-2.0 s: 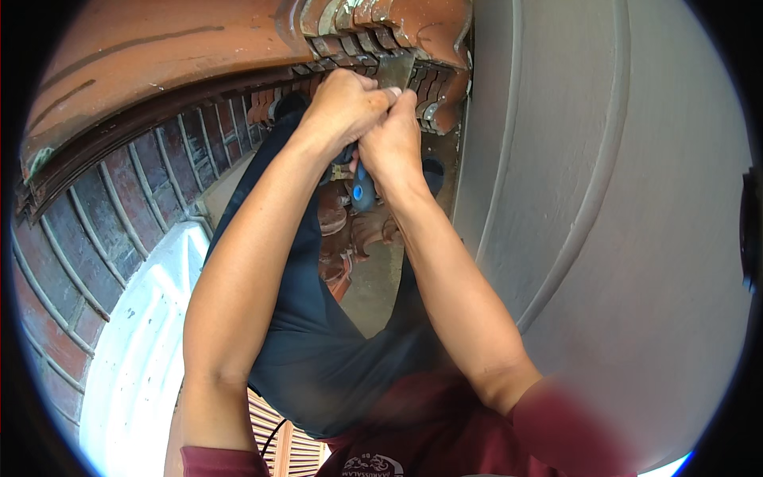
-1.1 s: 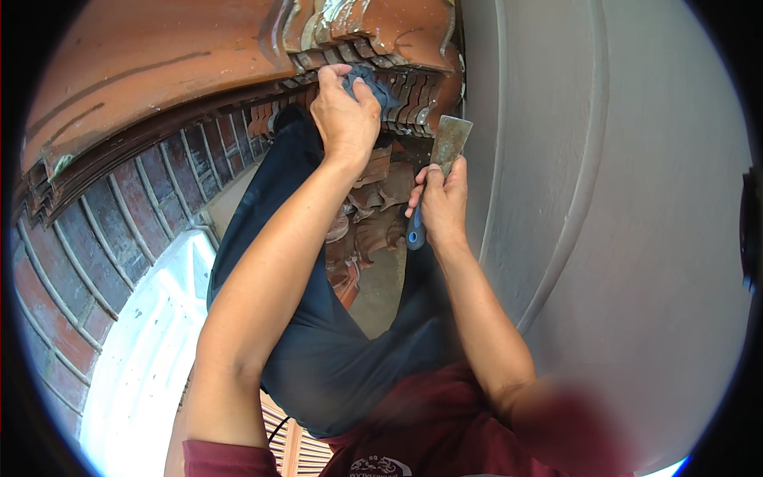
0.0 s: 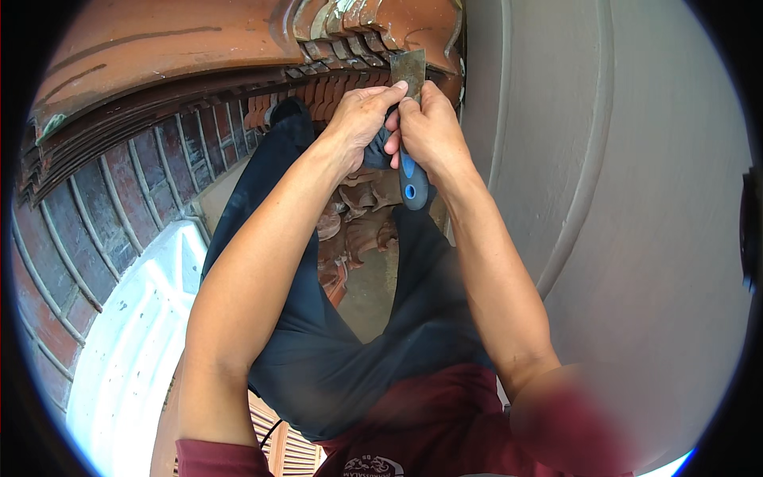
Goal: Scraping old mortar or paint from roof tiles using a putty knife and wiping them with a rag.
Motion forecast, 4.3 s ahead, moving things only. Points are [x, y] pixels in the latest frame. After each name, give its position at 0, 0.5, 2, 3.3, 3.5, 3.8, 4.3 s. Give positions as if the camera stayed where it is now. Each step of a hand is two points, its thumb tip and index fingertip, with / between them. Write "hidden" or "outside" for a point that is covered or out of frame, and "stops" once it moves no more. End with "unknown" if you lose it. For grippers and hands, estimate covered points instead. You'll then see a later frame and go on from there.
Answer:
putty knife with blue-gray handle: [410, 125] [396, 125] [399, 124] [410, 137] [396, 130] [378, 116] [382, 116]
dark gray-blue rag: [379, 145] [367, 143] [370, 150] [379, 146] [373, 142] [364, 97] hidden
left hand: [407, 82]/[408, 111] [400, 78]/[399, 107] [398, 83]/[405, 106] [395, 104]/[401, 106] [394, 99]/[393, 101] [385, 82]/[375, 79] [389, 88]/[381, 85]
right hand: [402, 98]/[399, 103] [392, 100]/[395, 105] [394, 100]/[401, 105] [397, 115]/[398, 121] [388, 102]/[385, 111] [379, 88]/[371, 94] [384, 92]/[369, 92]

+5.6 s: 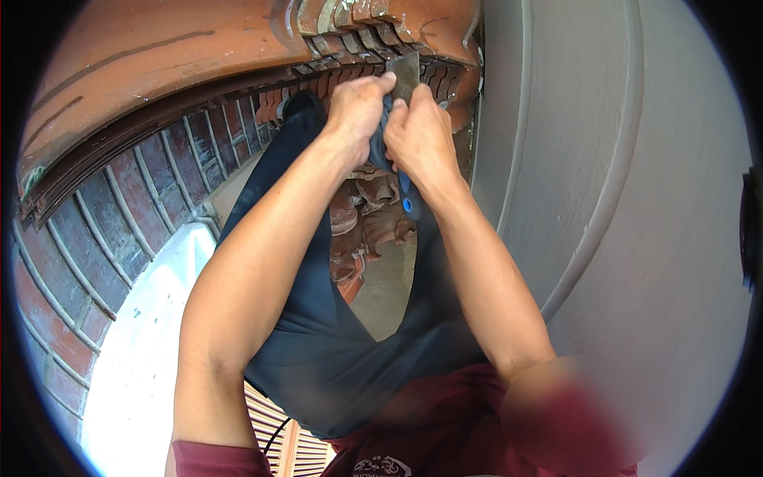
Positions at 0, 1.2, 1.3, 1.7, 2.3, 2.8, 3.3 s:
dark gray-blue rag: [380, 134] [381, 131] [378, 129] [385, 131] [387, 132] [381, 116] [380, 112]
left hand: [392, 72]/[398, 85] [394, 67]/[399, 78] [392, 66]/[397, 77] [395, 68]/[400, 81] [399, 69]/[404, 80] [385, 65]/[390, 76] [367, 76]/[368, 74]

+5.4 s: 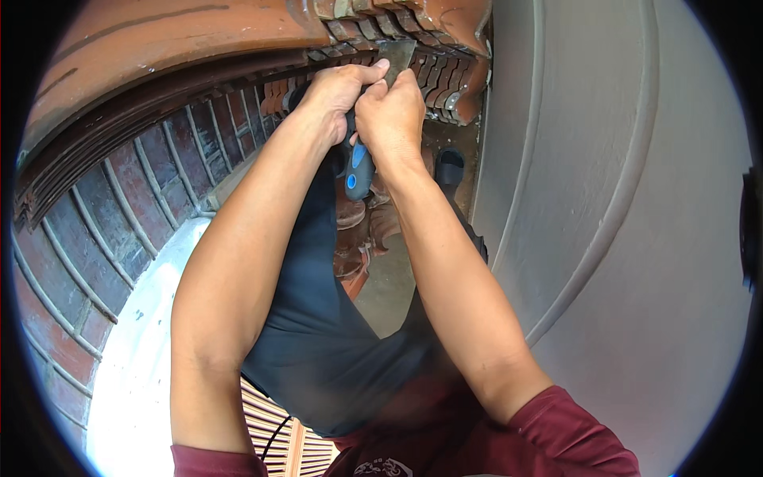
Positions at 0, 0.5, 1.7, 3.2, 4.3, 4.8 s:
putty knife with blue-gray handle: [376, 119] [376, 121] [385, 118] [462, 50] [449, 38] [393, 28]
dark gray-blue rag: [351, 124] [351, 124] hidden [441, 121] [480, 102] hidden
left hand: [387, 62]/[382, 79] [390, 62]/[384, 76] [392, 63]/[388, 76] [412, 61]/[429, 65] [436, 61]/[452, 64] [450, 24]/[430, 28]
right hand: [377, 82]/[382, 88] [383, 84]/[386, 87] [383, 84]/[389, 86] [438, 69]/[436, 55] [455, 44]/[457, 14] [373, 19]/outside

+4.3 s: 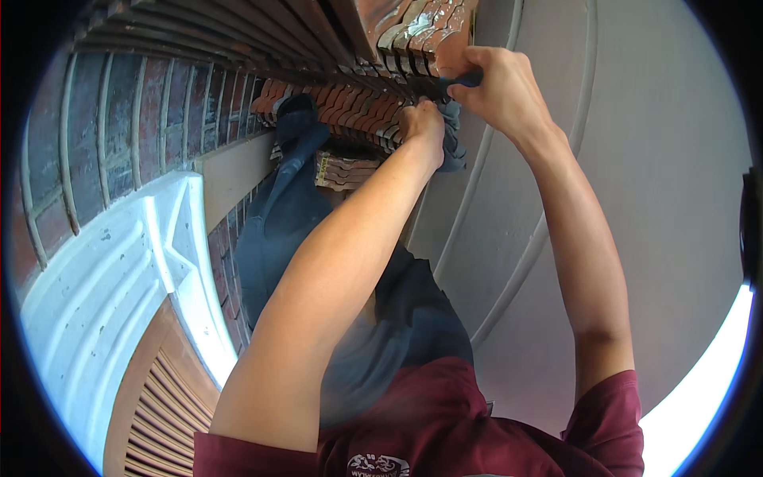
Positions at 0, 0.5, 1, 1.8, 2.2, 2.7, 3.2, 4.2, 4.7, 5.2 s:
putty knife with blue-gray handle: [446, 85] [407, 67] [407, 46] [450, 72] [453, 98] [474, 104] [496, 194] [483, 208] [485, 215] [479, 209]
dark gray-blue rag: [449, 137] hidden hidden [443, 139] [444, 142] [444, 146] [410, 97] [402, 103] [379, 84] [385, 88]
left hand: [426, 100]/[435, 106] [442, 77]/[423, 76] [434, 78]/[428, 83] [431, 95]/[402, 85] [427, 101]/[396, 83] [438, 113]/[409, 105] [409, 90]/[392, 91] [379, 83]/[369, 84] [346, 71]/[335, 74] [352, 74]/[351, 69]
right hand: [458, 87]/[464, 70] [413, 56]/[397, 29] [391, 52]/[401, 25] [443, 67]/[471, 50] [464, 87]/[490, 92] [484, 105]/[509, 96] [509, 198]/[529, 198] [498, 209]/[516, 207] [498, 217]/[515, 215] [495, 212]/[505, 211]

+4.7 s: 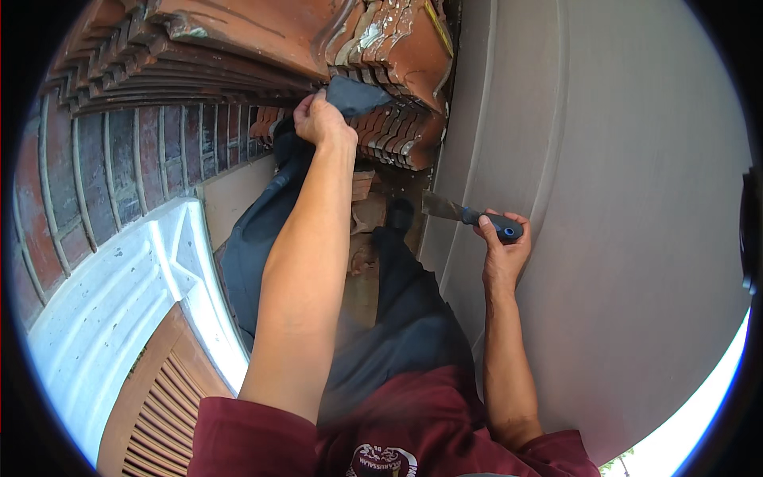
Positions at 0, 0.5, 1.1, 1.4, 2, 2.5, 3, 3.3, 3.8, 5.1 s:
putty knife with blue-gray handle: [471, 217] [465, 211] [425, 129] [391, 101] [367, 102] [416, 114] [398, 149] [383, 142] [375, 142] [381, 143]
dark gray-blue rag: [354, 98] [360, 101] [416, 140] [408, 128] [395, 110] [435, 134] hidden hidden hidden hidden
left hand: [321, 90]/[312, 95] [325, 92]/[326, 87] [388, 109]/[395, 105] [403, 91]/[419, 81] [411, 92]/[422, 86] [408, 102]/[425, 107] [393, 112]/[391, 111] [386, 109]/[382, 110] [383, 109]/[380, 109] [387, 108]/[386, 109]
right hand: [484, 217]/[505, 213] [480, 213]/[494, 211] [433, 141]/[453, 120] [396, 109]/[400, 86] [369, 108]/[364, 86] [433, 125]/[449, 109] [389, 169]/[390, 158] [366, 157]/[368, 149] [356, 153]/[354, 145] [358, 152]/[357, 150]

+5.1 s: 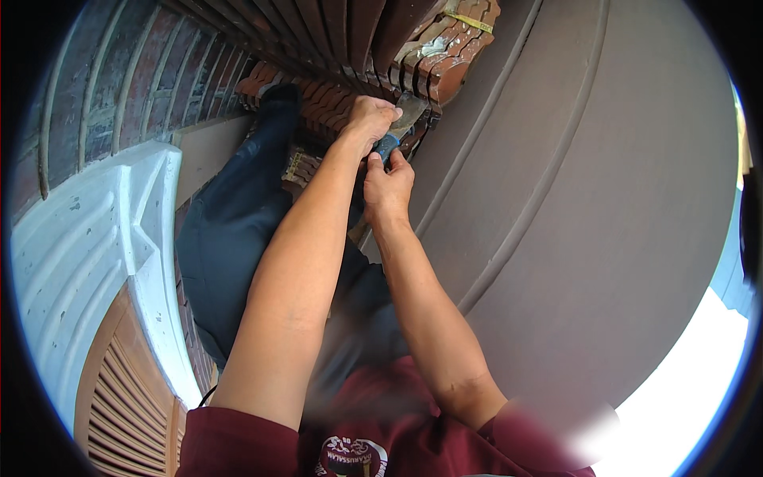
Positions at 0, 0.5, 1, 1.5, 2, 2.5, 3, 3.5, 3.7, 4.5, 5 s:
putty knife with blue-gray handle: [387, 144] [372, 140] [388, 151] [388, 146] [387, 146] [383, 146] [394, 149] [377, 142] [373, 138] [377, 143] [435, 174]
right hand: [370, 148]/[367, 145] [355, 146]/[354, 143] [374, 161]/[377, 147] [371, 153]/[368, 145] [371, 154]/[370, 142] [368, 151]/[374, 134] [377, 160]/[377, 147] [361, 148]/[363, 147] [354, 145]/[356, 143] [363, 151]/[363, 147] [415, 189]/[422, 172]

